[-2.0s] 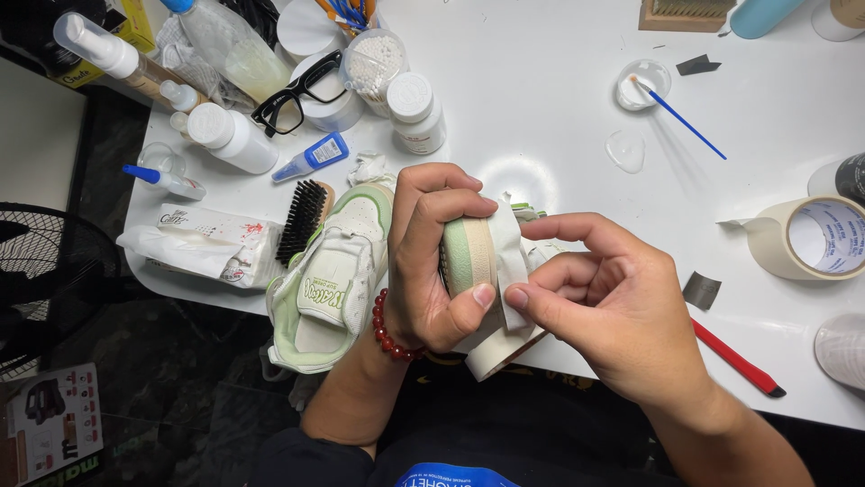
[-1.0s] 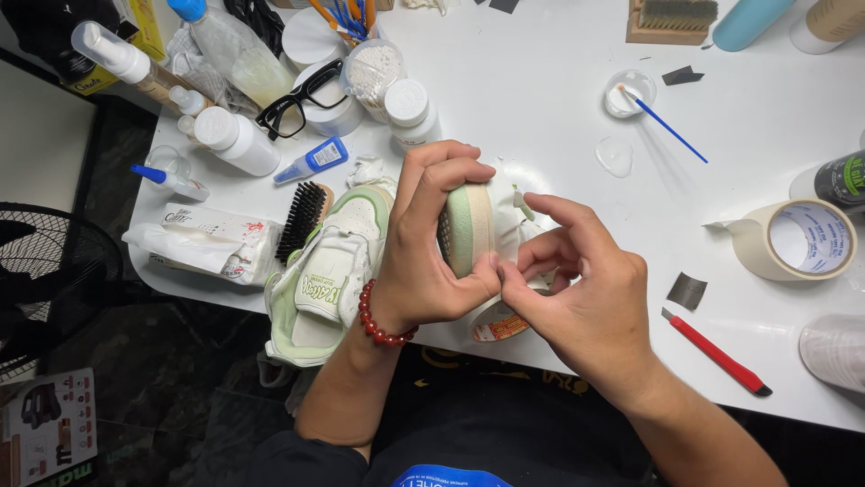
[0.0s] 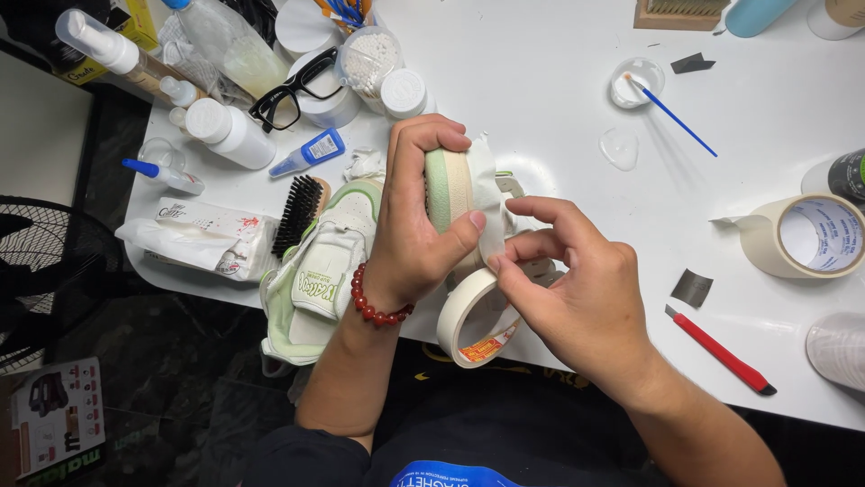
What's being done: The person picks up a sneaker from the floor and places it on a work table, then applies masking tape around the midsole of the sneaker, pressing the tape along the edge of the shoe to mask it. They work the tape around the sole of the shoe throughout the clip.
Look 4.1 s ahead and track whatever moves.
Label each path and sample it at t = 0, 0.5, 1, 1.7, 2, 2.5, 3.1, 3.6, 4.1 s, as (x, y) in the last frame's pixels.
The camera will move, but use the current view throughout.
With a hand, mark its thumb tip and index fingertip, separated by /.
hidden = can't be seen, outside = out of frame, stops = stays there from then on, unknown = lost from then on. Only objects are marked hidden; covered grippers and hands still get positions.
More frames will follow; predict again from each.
white and green sneaker: (476, 216) (471, 213) (465, 208) (464, 215) (484, 234) (489, 220) (486, 199) (484, 185) (482, 189)
narrow masking tape roll with orange core: (480, 318) (474, 298) (477, 287) (518, 335) (536, 349) (478, 304) (475, 296) (470, 288) (469, 284)
left hand: (476, 223)/(457, 152) (477, 217)/(448, 130) (459, 195)/(422, 116) (455, 189)/(420, 111) (475, 200)/(446, 149) (492, 210)/(470, 157) (498, 195)/(471, 123) (469, 194)/(434, 100) (456, 200)/(426, 107)
right hand: (499, 259)/(512, 206) (498, 252)/(514, 199) (470, 337)/(479, 324) (538, 338)/(543, 309) (535, 332)/(540, 288) (518, 240)/(531, 214) (510, 231)/(531, 202) (499, 229)/(526, 170) (490, 206)/(532, 151)

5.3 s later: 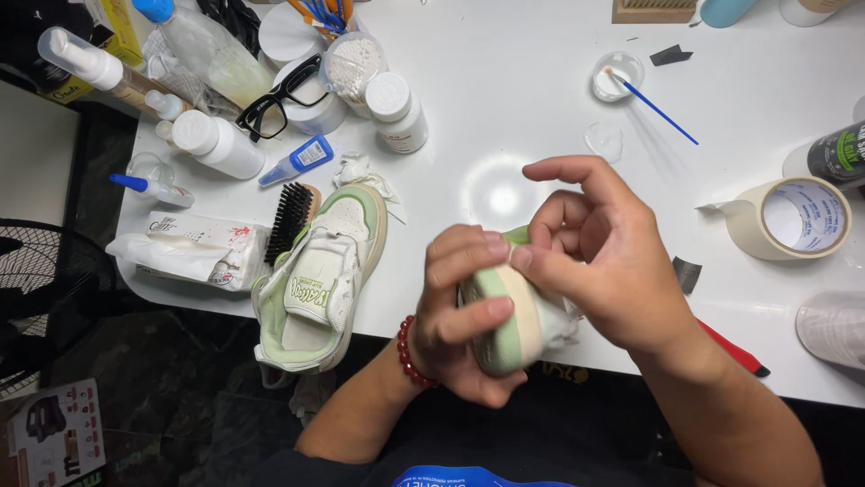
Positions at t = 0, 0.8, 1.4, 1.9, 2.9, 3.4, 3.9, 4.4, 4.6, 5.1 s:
white and green sneaker: (520, 304) (474, 187) (475, 187) (464, 179) (509, 183) (502, 195) (501, 200) (499, 210) (501, 216) (506, 227)
narrow masking tape roll with orange core: hidden (505, 289) (539, 312) (540, 323) (530, 280) (540, 321) (542, 327) (537, 350) (551, 349) (549, 362)
left hand: (522, 386)/(508, 308) (466, 151)/(423, 78) (448, 137)/(421, 80) (451, 134)/(404, 81) (528, 233)/(467, 103) (498, 211)/(423, 88) (490, 213)/(416, 92) (471, 214)/(408, 95) (480, 216)/(414, 97) (486, 224)/(425, 107)
right hand: (536, 251)/(536, 176) (502, 320)/(508, 296) (536, 351)/(548, 346) (538, 327)/(540, 288) (522, 250)/(535, 243) (527, 239)/(540, 242) (520, 249)/(534, 247) (520, 273)/(562, 267) (541, 232)/(593, 191) (511, 245)/(546, 183)

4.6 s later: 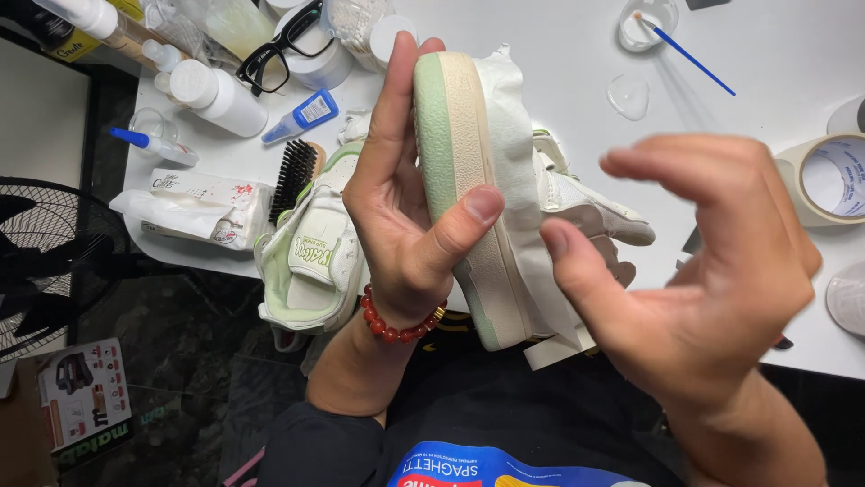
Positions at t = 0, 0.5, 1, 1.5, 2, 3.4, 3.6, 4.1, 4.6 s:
white and green sneaker: (506, 200) (511, 213) (496, 212) (486, 200) (486, 195) (476, 179) (474, 176) (478, 174) (450, 164)
narrow masking tape roll with orange core: (560, 350) (556, 364) (562, 373) (545, 353) (542, 323) (524, 305) (524, 304) (527, 302) (516, 288)
left hand: (481, 202)/(405, 60) (488, 210)/(419, 72) (453, 182)/(402, 66) (433, 178)/(369, 68) (458, 195)/(356, 81) (461, 179)/(342, 60) (461, 176)/(339, 55) (474, 188)/(348, 61) (425, 179)/(297, 66)
right hand: (551, 219)/(613, 173) (516, 232)/(558, 162) (508, 263)/(563, 163) (535, 269)/(565, 258) (524, 265)/(547, 259) (520, 254)/(531, 243) (525, 258)/(527, 250) (521, 247)/(537, 240) (521, 257)/(552, 253)

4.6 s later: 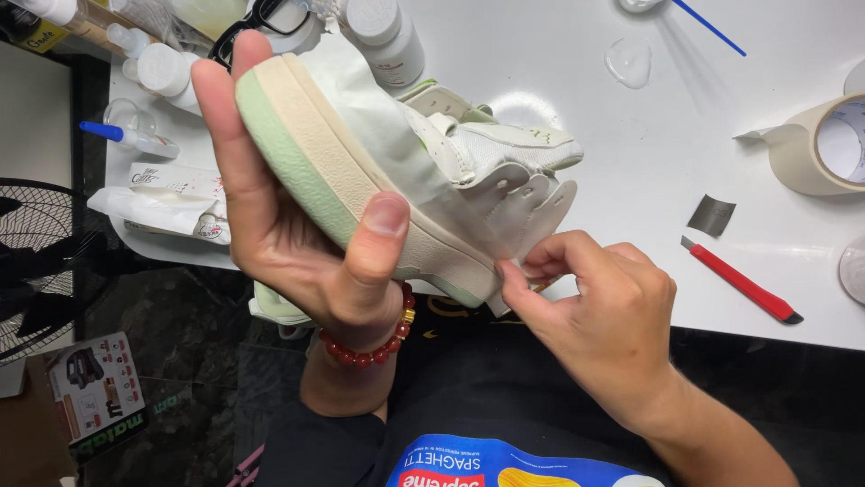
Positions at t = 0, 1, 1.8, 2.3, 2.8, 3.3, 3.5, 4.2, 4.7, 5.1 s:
white and green sneaker: (419, 176) (443, 170) (517, 158) (514, 134) (510, 138) (512, 141) (505, 136) (511, 108) (502, 120) (485, 116)
narrow masking tape roll with orange core: (501, 300) (521, 330) (513, 297) (505, 274) (506, 274) (506, 278) (505, 285) (537, 318) (539, 322) (511, 295)
left hand: (384, 203)/(231, 82) (356, 129)/(269, 16) (521, 191)/(443, 92) (521, 187)/(447, 94) (505, 208)/(444, 115) (503, 207)/(443, 117) (495, 175)/(443, 116) (508, 169)/(428, 93) (477, 163)/(406, 90) (462, 171)/(390, 100)
right hand: (506, 266)/(539, 262) (518, 282)/(540, 273) (528, 263)/(533, 251) (533, 246)/(541, 241) (529, 250)/(536, 241) (525, 254)/(537, 250) (531, 257)/(539, 254) (543, 267)/(546, 265) (531, 274)/(520, 273) (528, 273)/(521, 253)

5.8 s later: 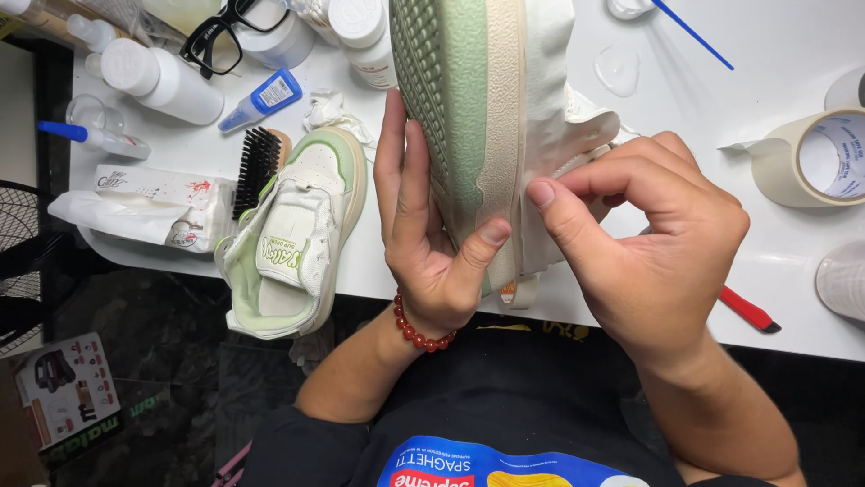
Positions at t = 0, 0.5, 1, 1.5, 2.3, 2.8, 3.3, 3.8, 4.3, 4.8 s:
white and green sneaker: (500, 135) (492, 147) (485, 157) (489, 157) (480, 157) (467, 155) (485, 164) (450, 147) (414, 142) (423, 141)
narrow masking tape roll with orange core: (518, 291) (531, 325) (521, 339) (517, 327) (513, 327) (509, 317) (501, 323) (485, 288) (516, 269) (527, 320)
left hand: (502, 221)/(411, 135) (482, 239)/(408, 149) (465, 230)/(397, 135) (473, 229)/(393, 138) (457, 228)/(383, 133) (432, 212)/(354, 123) (445, 219)/(367, 130) (436, 215)/(323, 144) (392, 193)/(319, 127) (460, 191)/(339, 111)
right hand: (540, 184)/(557, 189) (514, 204)/(555, 224) (521, 223)/(567, 209) (513, 228)/(569, 195) (495, 212)/(577, 176) (496, 257)/(576, 152) (503, 245)/(578, 142) (502, 263)/(539, 243) (494, 264)/(530, 240) (523, 268)/(534, 234)

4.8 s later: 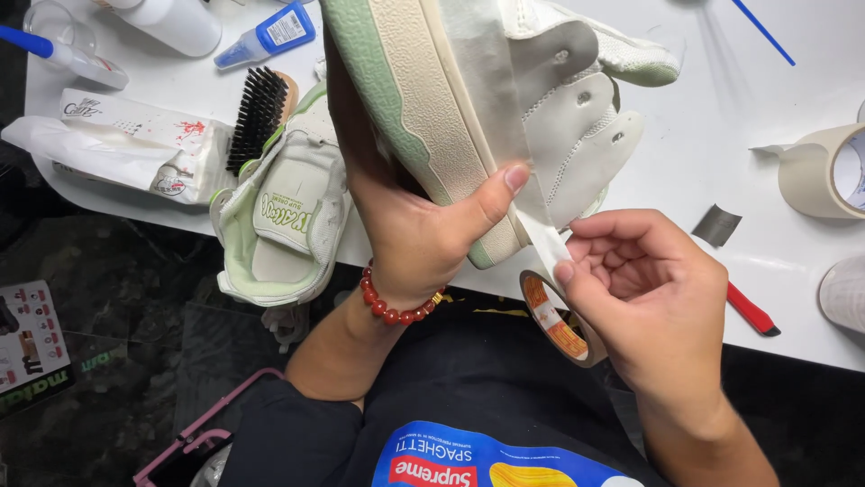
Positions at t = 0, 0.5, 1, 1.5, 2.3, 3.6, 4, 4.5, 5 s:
white and green sneaker: (487, 111) (489, 110) (502, 111) (504, 118) (485, 118) (522, 105) (511, 105) stops
narrow masking tape roll with orange core: (562, 318) (586, 325) (561, 302) (565, 296) (564, 315) (541, 279) (535, 275) stops
left hand: (516, 172)/(396, 62) (537, 192)/(372, 72) (534, 187)/(378, 59) (533, 178)/(348, 68) (520, 184)/(337, 81) (513, 156)/(434, 73) (499, 162)/(502, 140) (507, 192)/(507, 168) (509, 198)/(507, 166)
right hand: (563, 262)/(578, 228) (560, 242)/(574, 222) (556, 228)/(563, 213) (561, 214)/(577, 221) (549, 232)/(565, 247) (526, 215)/(534, 224) (521, 219)/(528, 224) (527, 212)/(526, 222) (532, 208)/(528, 218)

